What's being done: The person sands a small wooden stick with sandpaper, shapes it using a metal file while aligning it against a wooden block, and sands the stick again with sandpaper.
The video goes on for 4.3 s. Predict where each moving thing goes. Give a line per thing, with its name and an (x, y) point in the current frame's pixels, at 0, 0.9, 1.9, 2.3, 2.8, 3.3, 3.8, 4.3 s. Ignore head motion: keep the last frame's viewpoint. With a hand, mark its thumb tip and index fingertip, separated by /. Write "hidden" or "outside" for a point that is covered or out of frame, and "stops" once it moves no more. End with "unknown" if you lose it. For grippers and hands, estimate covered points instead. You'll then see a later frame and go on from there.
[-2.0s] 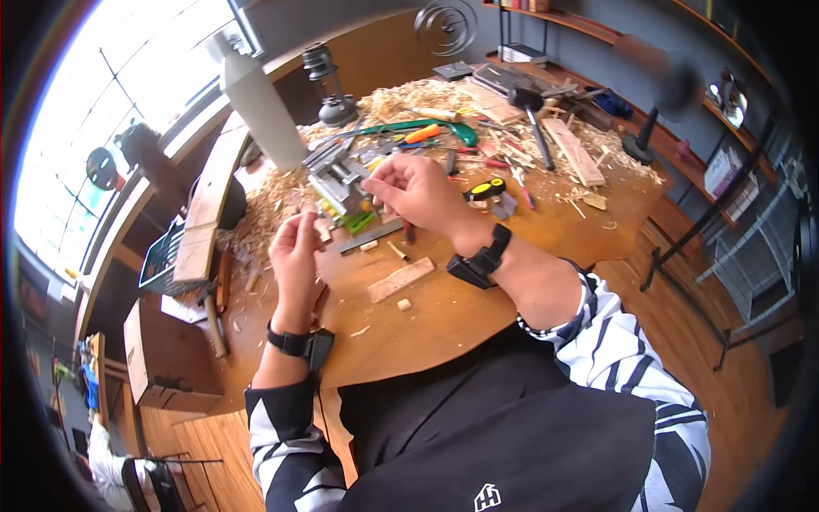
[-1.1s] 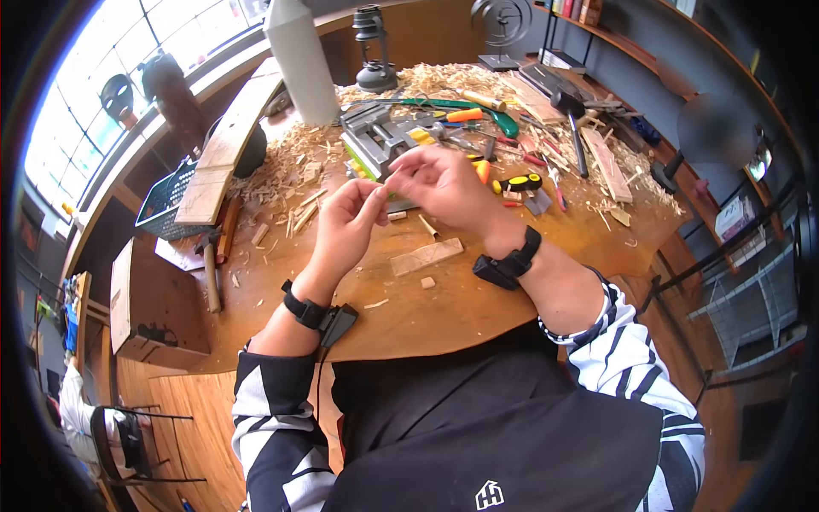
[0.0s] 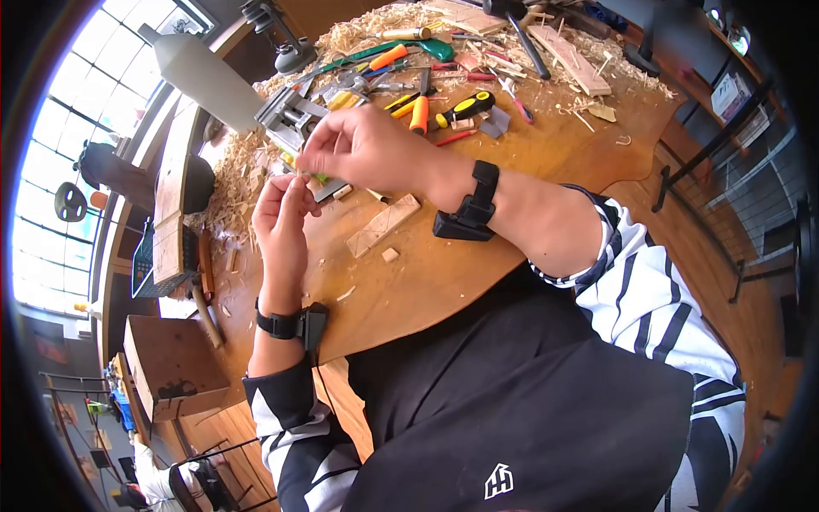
small thin wooden stick: (301, 172) (302, 170) (293, 182) (281, 178) (292, 174) stops
left hand: (293, 179)/(306, 181) (297, 178)/(301, 169) (269, 177)/(275, 178) (265, 178)/(275, 180) (269, 177)/(277, 178) (304, 177)/(310, 178) (301, 175)/(303, 168) (258, 174)/(272, 195)
right hand: (308, 157)/(317, 155) (310, 178)/(315, 178) (309, 188)/(315, 180) (313, 188)/(323, 181) (312, 179)/(316, 175) (317, 179)/(322, 176) (316, 176)/(322, 175) (309, 176)/(315, 179)

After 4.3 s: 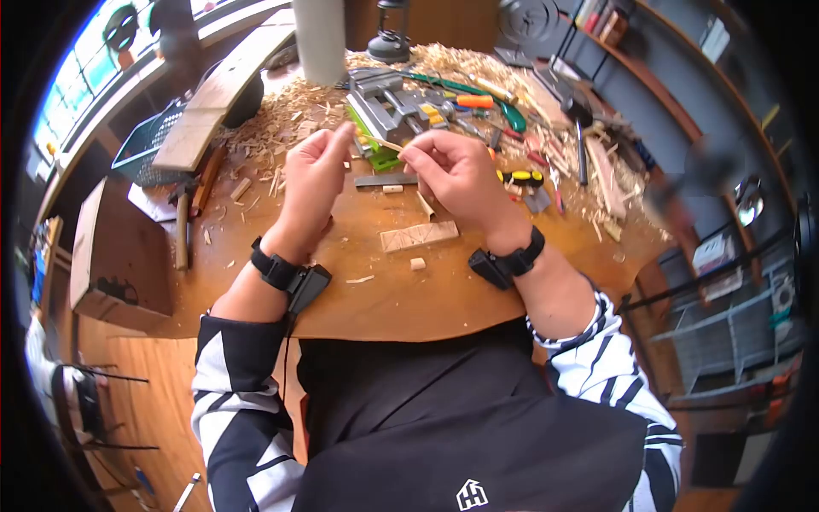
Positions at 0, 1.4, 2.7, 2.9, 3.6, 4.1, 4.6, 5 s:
small thin wooden stick: (392, 146) (667, 195) (680, 175) (670, 171) stops
left hand: (352, 128)/(350, 154) (341, 136)/(328, 162) (260, 163)/(252, 186) stops
right hand: (405, 160)/(404, 165) (673, 208)/(655, 209) (673, 202)/(663, 195) (668, 199)/(656, 188) (660, 201)/(652, 193) (664, 204)/(656, 194) (663, 205)/(659, 197) (659, 205)/(657, 200)

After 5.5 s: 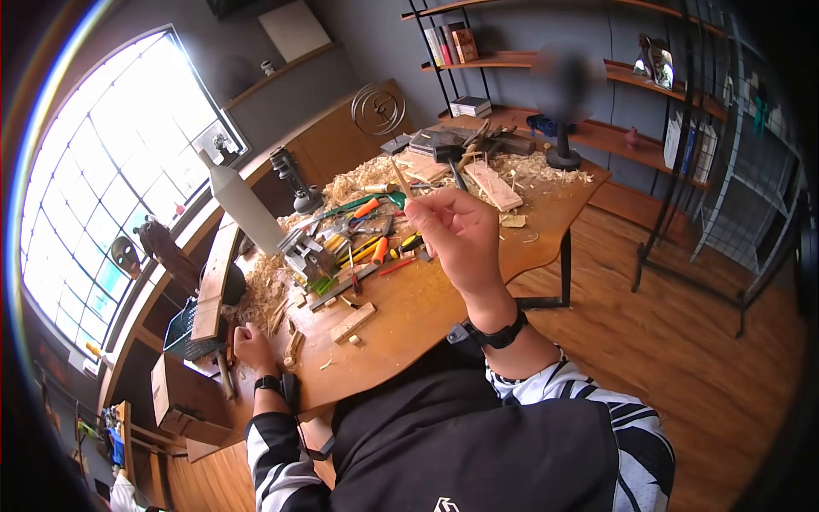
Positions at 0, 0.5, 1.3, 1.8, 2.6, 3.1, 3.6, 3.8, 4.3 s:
small thin wooden stick: (402, 179) (396, 182) (390, 183) (348, 210) (288, 261) (290, 263) (291, 263) (290, 263) (304, 263)
small folded piece of tan sandpaper: (348, 302) (348, 302) (348, 302) (348, 302) (348, 302) (345, 302) (352, 311) (345, 307) (322, 262)
left hand: (247, 323)/(251, 340) (247, 323)/(251, 341) (246, 323)/(251, 341) (243, 299)/(245, 318) (280, 259)/(286, 256) (288, 265)/(289, 259) (288, 267)/(288, 260) (288, 267)/(289, 261) (301, 270)/(303, 261)
right hand: (410, 209)/(409, 208) (405, 212)/(403, 208) (397, 208)/(396, 208) (356, 218)/(357, 219) (294, 271)/(298, 271) (352, 307)/(346, 296) (350, 314)/(354, 303) (341, 307)/(344, 300) (320, 256)/(314, 254)

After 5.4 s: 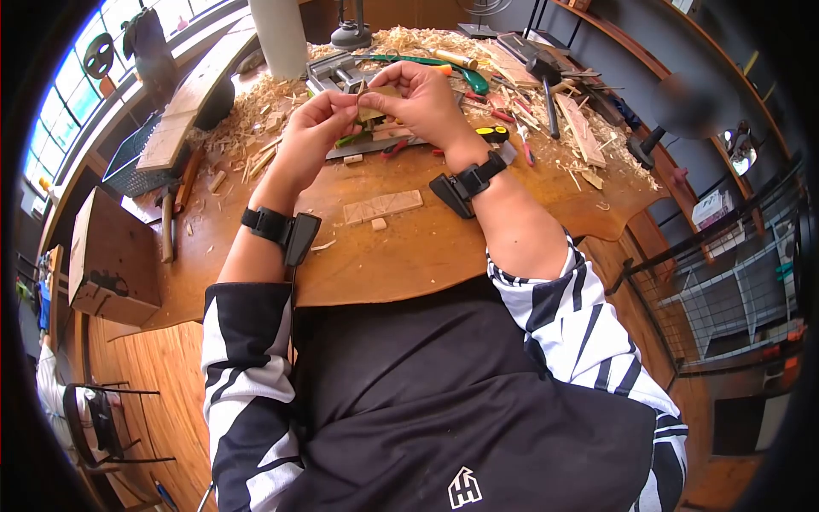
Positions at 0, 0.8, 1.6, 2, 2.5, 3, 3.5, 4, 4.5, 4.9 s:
small folded piece of tan sandpaper: (372, 108) (375, 104) (376, 97) (377, 96) (372, 111) (373, 110) (381, 98) (370, 118) (378, 98) (383, 86)
right hand: (364, 100)/(369, 87) (366, 97)/(372, 86) (370, 89)/(378, 78) (368, 87)/(376, 78) (367, 92)/(373, 82) (366, 95)/(373, 89) (373, 88)/(380, 80) (363, 99)/(370, 93) (371, 84)/(379, 78) (379, 71)/(380, 57)

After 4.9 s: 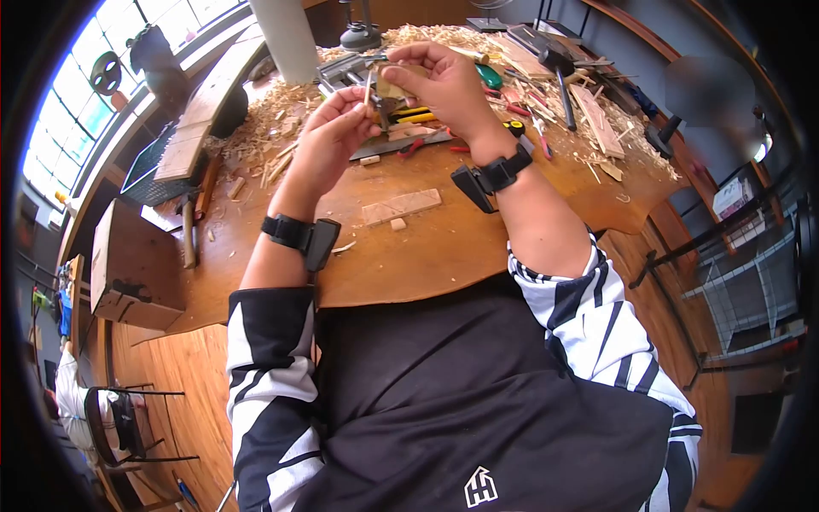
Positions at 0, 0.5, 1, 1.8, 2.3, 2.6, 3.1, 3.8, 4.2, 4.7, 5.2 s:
small thin wooden stick: (367, 90) (372, 101) (374, 99) (377, 107) (377, 104) (375, 103) stops
small folded piece of tan sandpaper: (394, 87) (390, 101) (390, 102) (389, 108) (391, 103) (390, 102) (390, 100) (391, 104) (393, 93) (388, 104) (391, 100)
left hand: (361, 104)/(370, 94) (365, 110)/(375, 102) (370, 108)/(377, 100) (376, 114)/(377, 106) (378, 111)/(378, 105) (376, 111)/(376, 105) stops
right hand: (389, 73)/(389, 58) (377, 93)/(373, 83) (376, 94)/(374, 77) (378, 97)/(381, 74) (377, 98)/(384, 70) (378, 95)/(386, 67) (375, 94)/(385, 71) (376, 94)/(390, 71) (378, 87)/(393, 66) (376, 99)/(388, 75) (376, 99)/(395, 74)

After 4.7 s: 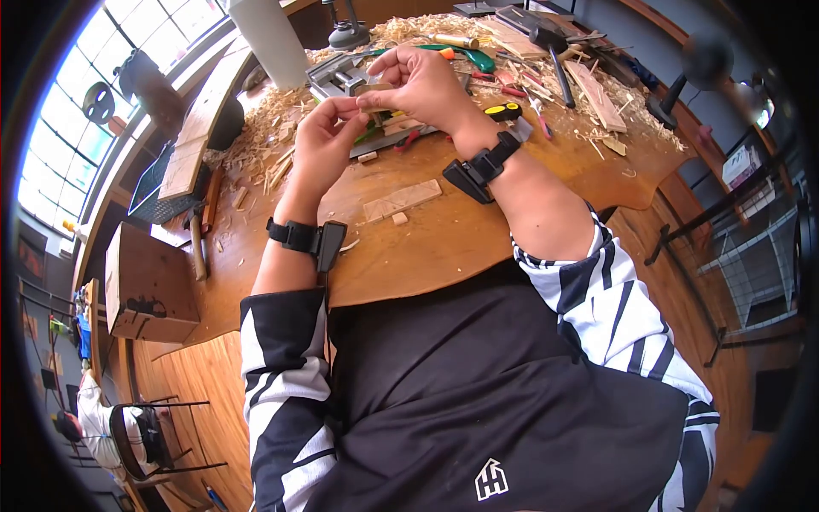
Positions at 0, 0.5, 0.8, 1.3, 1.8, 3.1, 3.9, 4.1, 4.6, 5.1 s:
left hand: (366, 115)/(365, 104) (364, 114)/(362, 104) (365, 115)/(363, 108) (364, 115)/(361, 107) (366, 116)/(364, 108) (352, 104)/(360, 96) stops
right hand: (363, 97)/(374, 72) (363, 97)/(380, 70) (363, 95)/(381, 67) (364, 93)/(379, 70) (364, 92)/(381, 74) (359, 92)/(363, 82) (363, 88)/(370, 78) (363, 88)/(370, 77) (361, 96)/(368, 88) (359, 98)/(372, 91)

